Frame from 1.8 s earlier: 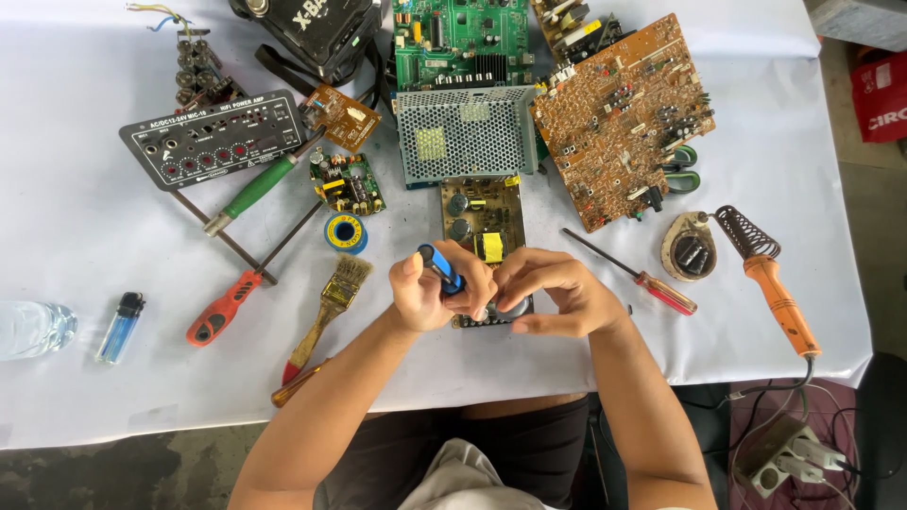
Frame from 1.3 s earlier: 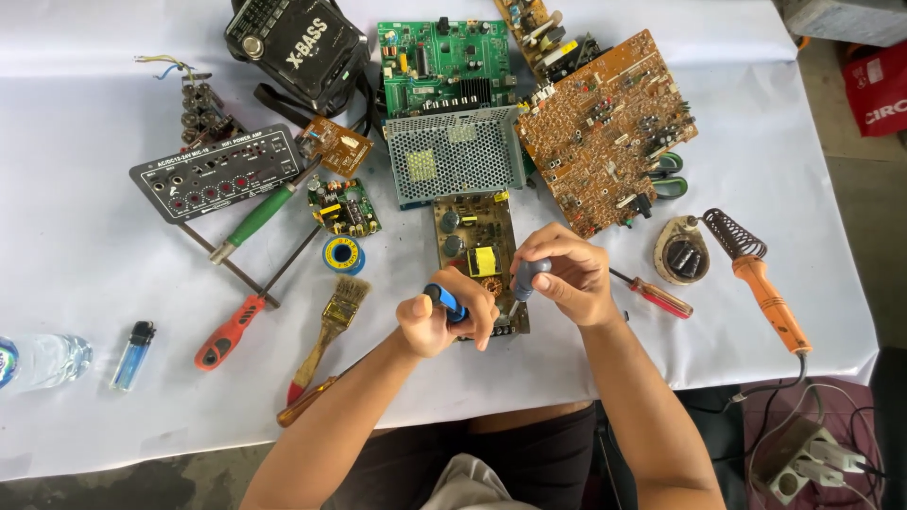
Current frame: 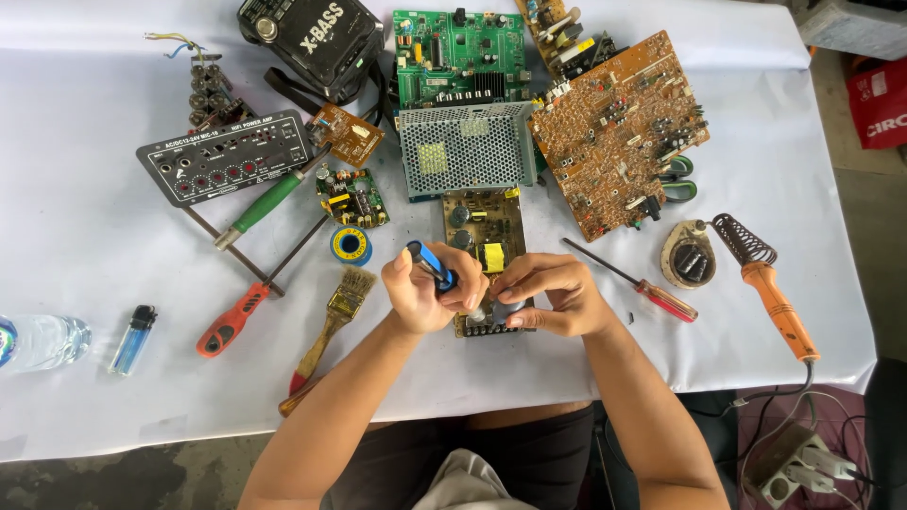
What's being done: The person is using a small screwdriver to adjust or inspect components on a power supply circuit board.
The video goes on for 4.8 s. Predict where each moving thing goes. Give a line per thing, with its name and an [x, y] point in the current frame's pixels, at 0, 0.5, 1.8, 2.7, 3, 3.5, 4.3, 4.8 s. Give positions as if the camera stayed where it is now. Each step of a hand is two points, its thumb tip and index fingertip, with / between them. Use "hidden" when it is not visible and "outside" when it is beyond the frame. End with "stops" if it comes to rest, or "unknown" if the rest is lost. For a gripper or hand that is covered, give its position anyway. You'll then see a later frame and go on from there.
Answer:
blue and black desoldering pump: [444, 278] [444, 278] [441, 278] [445, 283] [460, 296] [454, 294] [447, 283] [446, 282]
left hand: [402, 251]/[471, 306] [403, 253]/[474, 307] [400, 251]/[473, 308] [401, 256]/[475, 316] [427, 283]/[484, 335] [425, 276]/[481, 330] [408, 261]/[476, 317] [408, 257]/[476, 316]
right hand: [505, 323]/[503, 303] [511, 364]/[509, 335] [517, 334]/[505, 317] [520, 321]/[506, 307] [537, 303]/[529, 288] [526, 311]/[517, 295] [507, 322]/[499, 307] [509, 322]/[501, 307]

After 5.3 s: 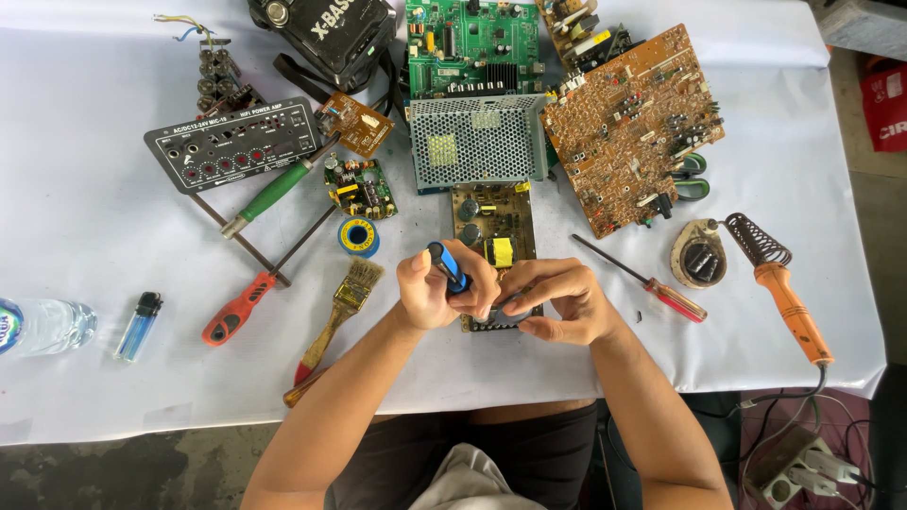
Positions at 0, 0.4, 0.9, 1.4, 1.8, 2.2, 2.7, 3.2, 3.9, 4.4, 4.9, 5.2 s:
small screwdriver with grey-blue handle: [509, 313] [512, 319] [509, 320] [507, 322] [509, 321] [500, 319] [505, 318] [502, 317] [525, 294] [519, 300] [500, 309] [499, 309]
left hand: [418, 254]/[484, 315] [420, 249]/[485, 313] [423, 247]/[485, 310] [421, 244]/[484, 307] [414, 239]/[477, 303] [408, 240]/[474, 304] [409, 241]/[478, 304] [408, 240]/[476, 305] [428, 265]/[486, 324] [451, 293]/[494, 331] [405, 241]/[477, 310] [401, 255]/[476, 310]
right hand: [519, 326]/[508, 313] [514, 358]/[511, 331] [512, 348]/[502, 313] [512, 346]/[495, 324] [517, 329]/[490, 326] [506, 343]/[483, 311] [507, 348]/[502, 326] [502, 353]/[496, 331] [537, 312]/[547, 305] [532, 316]/[539, 308] [511, 322]/[514, 323] [508, 324]/[509, 326]

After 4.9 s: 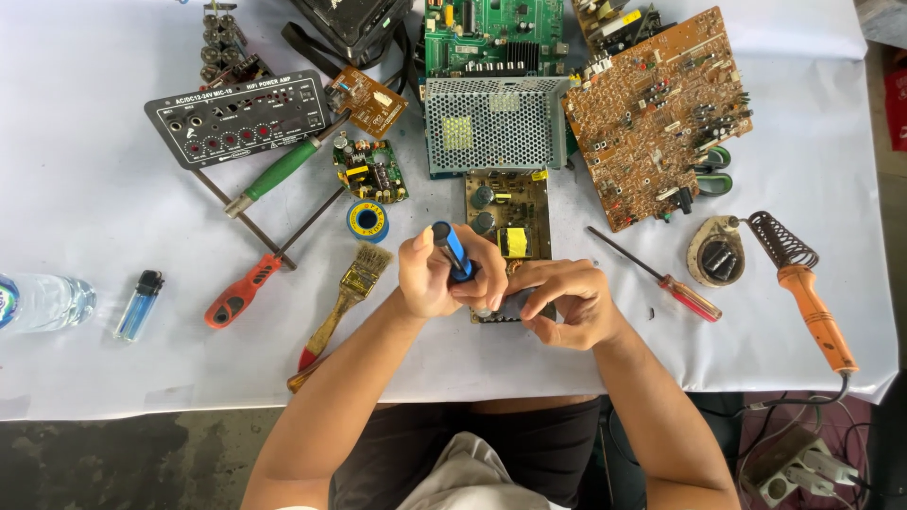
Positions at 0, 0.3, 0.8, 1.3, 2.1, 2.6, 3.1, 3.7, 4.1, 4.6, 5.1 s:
small screwdriver with grey-blue handle: [514, 305] [513, 305] [514, 304] [514, 304] [520, 310] [523, 311] [518, 320] [511, 328] [513, 321] [509, 316] [516, 311]
left hand: [421, 231]/[492, 305] [416, 246]/[490, 305] [421, 254]/[491, 306] [425, 258]/[493, 308] [435, 245]/[499, 318] [454, 279]/[496, 324] [440, 257]/[505, 321] [441, 252]/[504, 319] [437, 249]/[501, 317] [425, 244]/[493, 312] [440, 270]/[497, 329]
right hand: [525, 318]/[529, 320] [522, 320]/[524, 323] [523, 319]/[525, 319] [521, 320]/[522, 320] [511, 332]/[526, 306] [511, 337]/[528, 313] [520, 344]/[511, 320] [508, 349]/[507, 331] [494, 342]/[508, 318] [502, 345]/[500, 334] [515, 340]/[520, 326]

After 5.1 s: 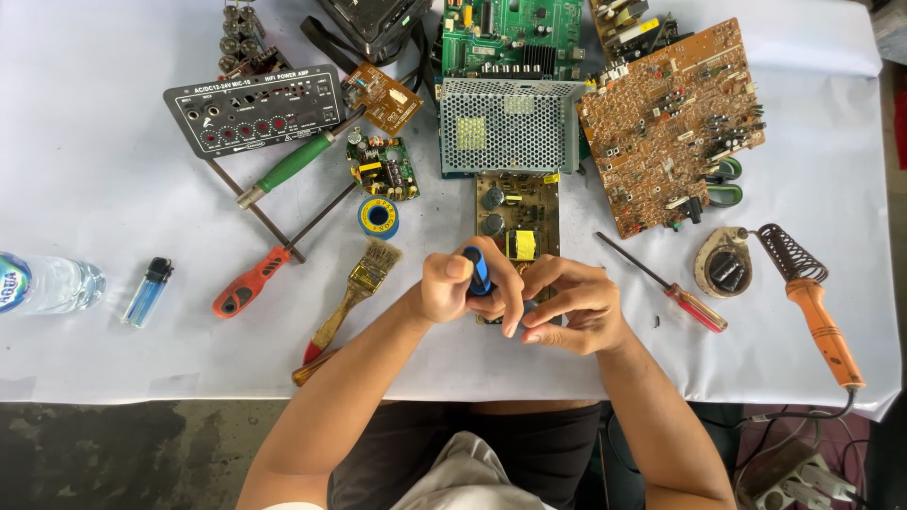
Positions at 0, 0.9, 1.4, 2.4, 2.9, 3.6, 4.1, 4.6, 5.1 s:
blue and black desoldering pump: [479, 279] [481, 274] [478, 272] [478, 277] [464, 267] [472, 270] [472, 268] [463, 260] [462, 260]
small screwdriver with grey-blue handle: [526, 312] [528, 318] [528, 312] [533, 290] [517, 297] [522, 295] [518, 310] [508, 315] [511, 323]
left hand: [455, 267]/[507, 328] [453, 249]/[513, 321] [452, 247]/[510, 319] [459, 268]/[505, 325] [413, 230]/[498, 310] [431, 235]/[507, 315] [433, 236]/[509, 314] [420, 223]/[498, 303] [416, 219]/[497, 302]
right hand: [524, 340]/[529, 326] [519, 337]/[531, 316] [522, 336]/[531, 318] [543, 301]/[552, 291] [523, 313]/[533, 305] [525, 312]/[533, 306] [516, 333]/[523, 324] [509, 324]/[500, 314] [511, 358]/[501, 346]

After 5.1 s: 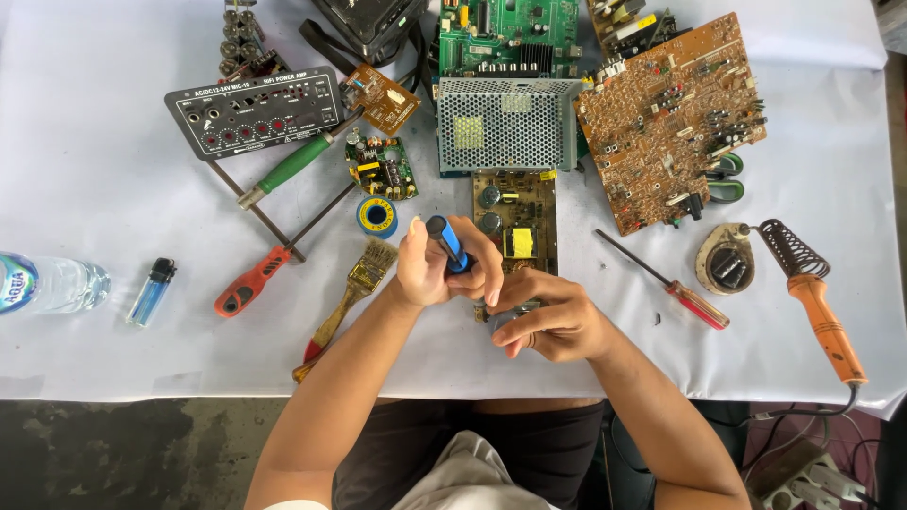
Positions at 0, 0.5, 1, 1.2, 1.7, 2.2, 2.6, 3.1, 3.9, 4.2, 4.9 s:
blue and black desoldering pump: [456, 258] [454, 259] [453, 256] [453, 258] [452, 259] [450, 259] [450, 259] [451, 262] [475, 291] [476, 292] [464, 286]
small screwdriver with grey-blue handle: [506, 320] [504, 316] [502, 326] [502, 326] [502, 325] [503, 319] [502, 318] [509, 315] [554, 269] [545, 287] [527, 307]
left hand: [409, 218]/[492, 300] [405, 221]/[492, 301] [407, 215]/[489, 295] [405, 217]/[489, 296] [403, 218]/[489, 297] [401, 217]/[486, 299] [399, 220]/[488, 300] [394, 222]/[486, 303] [443, 267]/[500, 336] [449, 277]/[493, 337] [434, 269]/[483, 322]
right hand: [506, 355]/[496, 343] [496, 352]/[501, 336] [498, 354]/[495, 350] [503, 352]/[498, 349] [499, 349]/[499, 351] [508, 347]/[504, 335] [515, 338]/[504, 332] [512, 338]/[504, 320] [572, 273]/[568, 255] [556, 288]/[548, 272] [533, 309]/[526, 294]

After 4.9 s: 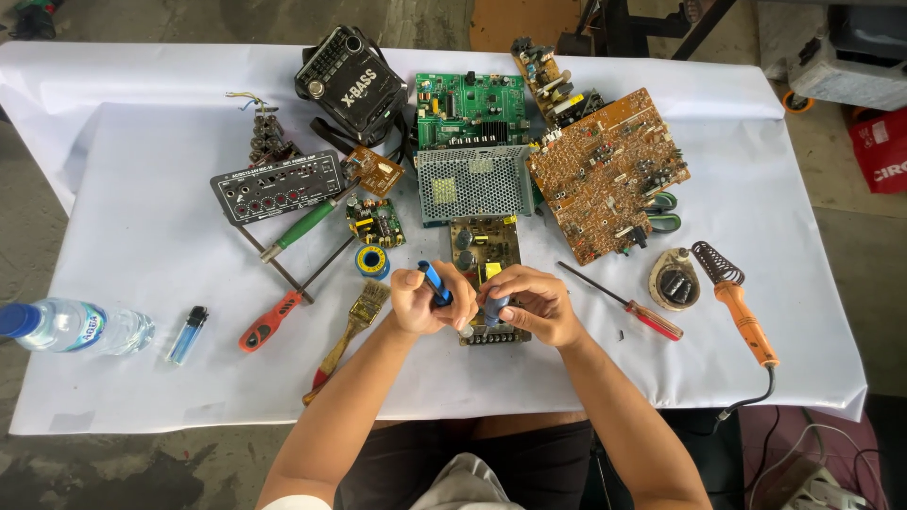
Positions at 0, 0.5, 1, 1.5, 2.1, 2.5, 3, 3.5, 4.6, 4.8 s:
right hand: [498, 310]/[491, 299] [494, 314]/[488, 300] [491, 319]/[484, 307] [490, 319]/[486, 309] [490, 322]/[486, 314] [491, 343]/[493, 325] [486, 337]/[487, 320] [500, 316]/[504, 305] [490, 323]/[493, 312] [487, 323]/[490, 312]

